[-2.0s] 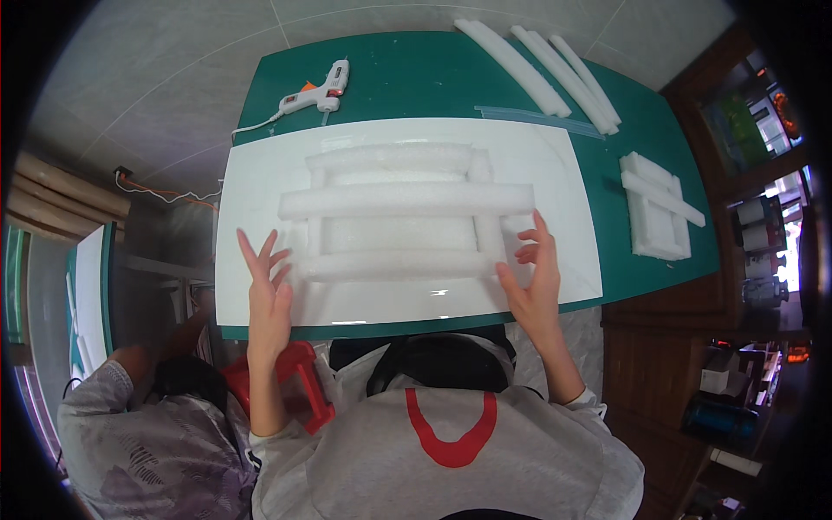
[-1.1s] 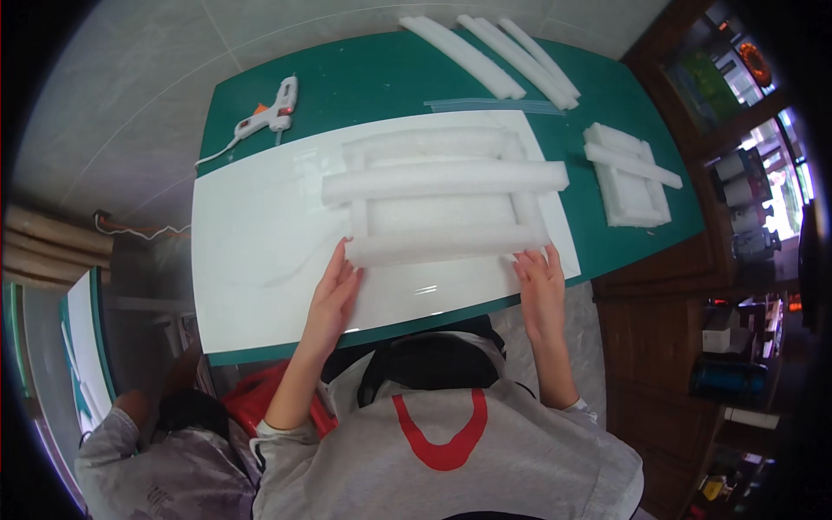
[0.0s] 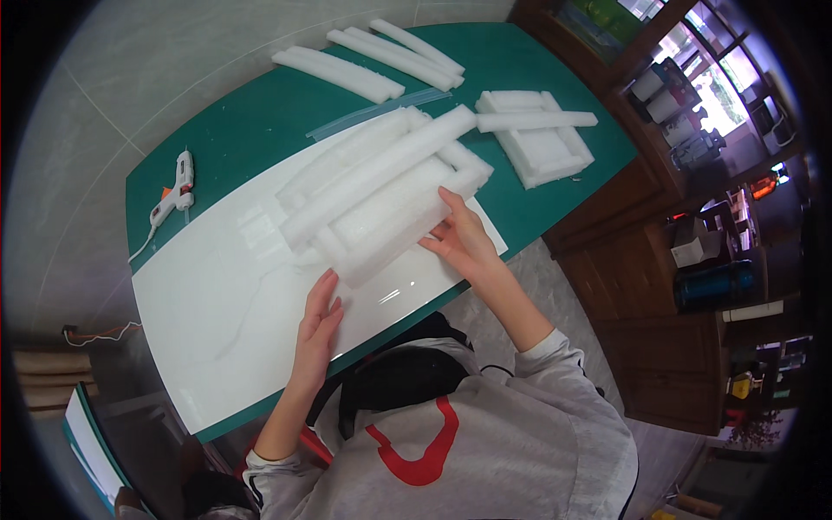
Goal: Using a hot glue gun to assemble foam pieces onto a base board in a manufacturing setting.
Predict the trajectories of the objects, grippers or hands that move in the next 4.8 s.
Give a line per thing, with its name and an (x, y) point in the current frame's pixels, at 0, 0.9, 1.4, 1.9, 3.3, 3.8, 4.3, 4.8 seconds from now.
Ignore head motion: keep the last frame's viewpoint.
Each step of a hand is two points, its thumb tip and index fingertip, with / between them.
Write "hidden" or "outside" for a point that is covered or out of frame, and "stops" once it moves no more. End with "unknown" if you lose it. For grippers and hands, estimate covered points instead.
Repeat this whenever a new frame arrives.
white foam tray with crossbar: (383, 192) (529, 37) (507, 58) stops
left hand: (337, 314)/(333, 276) (346, 318)/(350, 293) (346, 329)/(349, 305) (354, 325)/(358, 304) (240, 352)/(211, 326) unknown
right hand: (443, 190)/(432, 193) (566, 45)/(551, 53) (543, 55)/(529, 62) (575, 15)/(588, 20) (411, 203)/(401, 193) (347, 147)/(341, 140) (284, 134)/(281, 127) (282, 134)/(281, 129)

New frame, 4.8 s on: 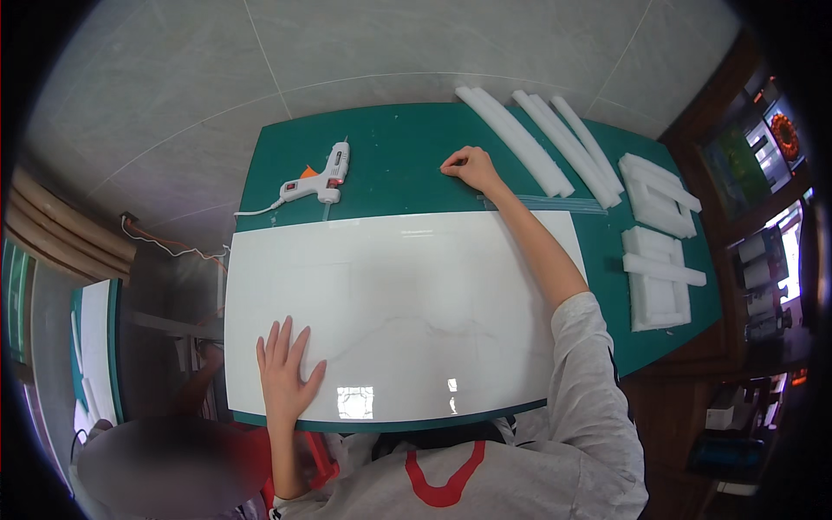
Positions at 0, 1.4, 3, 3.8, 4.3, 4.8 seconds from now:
right hand: (444, 172)/(444, 167) (517, 146)/(519, 143) (444, 123)/(442, 116) (402, 126)/(400, 120) (419, 123)/(422, 118) (488, 98)/(490, 93)

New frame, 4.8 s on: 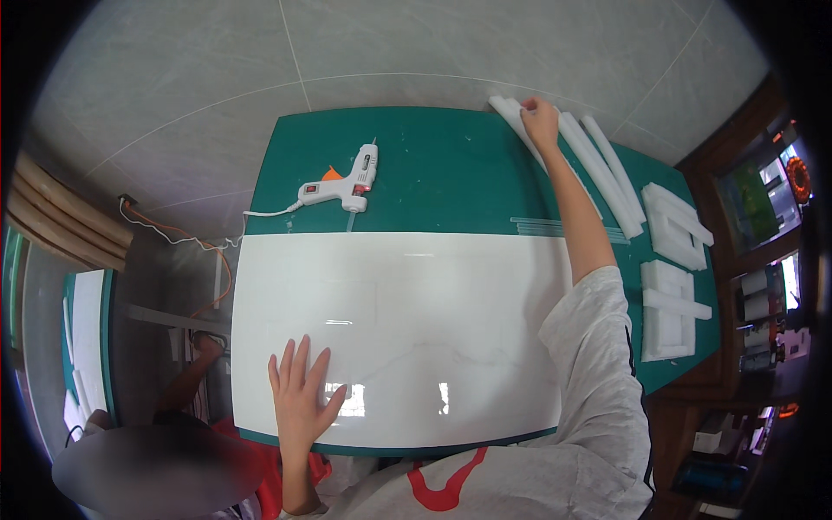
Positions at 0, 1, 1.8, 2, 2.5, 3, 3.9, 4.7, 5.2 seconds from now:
right hand: (523, 111)/(525, 105) (510, 137)/(503, 124) (580, 288)/(580, 272) (573, 287)/(576, 269) (572, 283)/(575, 266) (573, 283)/(575, 268) (568, 280)/(570, 267) (571, 283)/(574, 270) (577, 286)/(577, 271)

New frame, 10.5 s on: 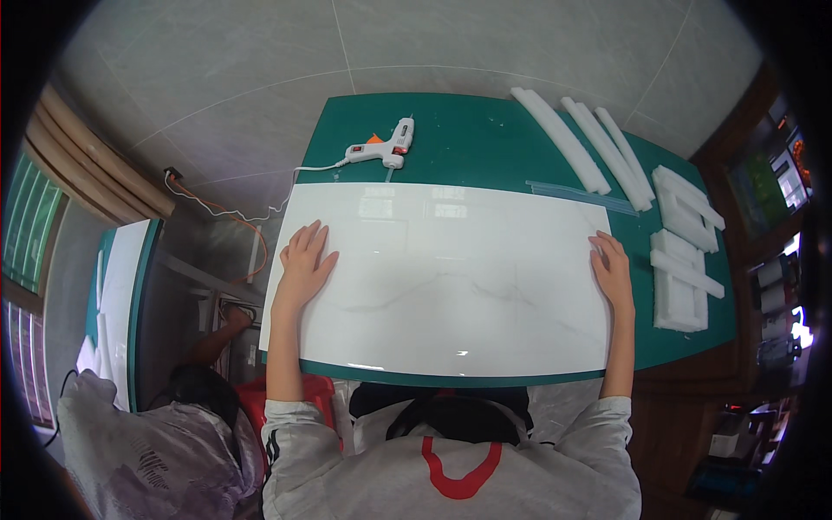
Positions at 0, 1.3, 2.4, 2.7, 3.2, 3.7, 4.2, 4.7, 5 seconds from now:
white hot glue gun: (390, 147) (390, 147) (408, 119) (483, 143) (495, 179) (484, 172) stops
left hand: (333, 259)/(325, 230) (457, 372)/(475, 357) (377, 136)/(380, 115) (449, 154)/(449, 133) (471, 187)/(469, 172) (469, 227)/(493, 210) (403, 314)/(416, 308) (389, 301)/(388, 312) (391, 301)/(380, 318)

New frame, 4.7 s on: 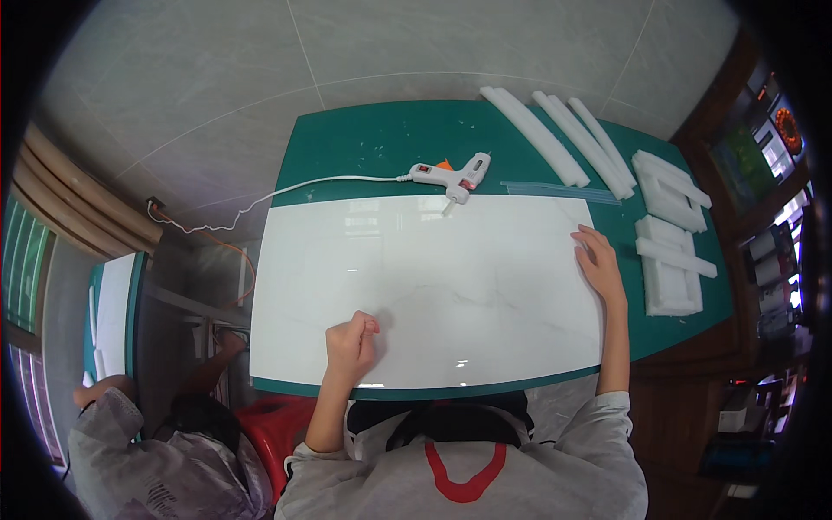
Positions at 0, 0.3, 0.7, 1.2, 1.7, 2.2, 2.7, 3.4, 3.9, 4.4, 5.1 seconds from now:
left hand: (371, 318)/(372, 329) (373, 318)/(364, 336) (368, 313)/(360, 320) (362, 299)/(362, 303) (313, 293)/(316, 301) (311, 294)/(315, 299) (312, 295)/(316, 299) (320, 293)/(323, 298) (355, 310)/(347, 288) (354, 317)/(347, 290) (356, 319)/(347, 291)

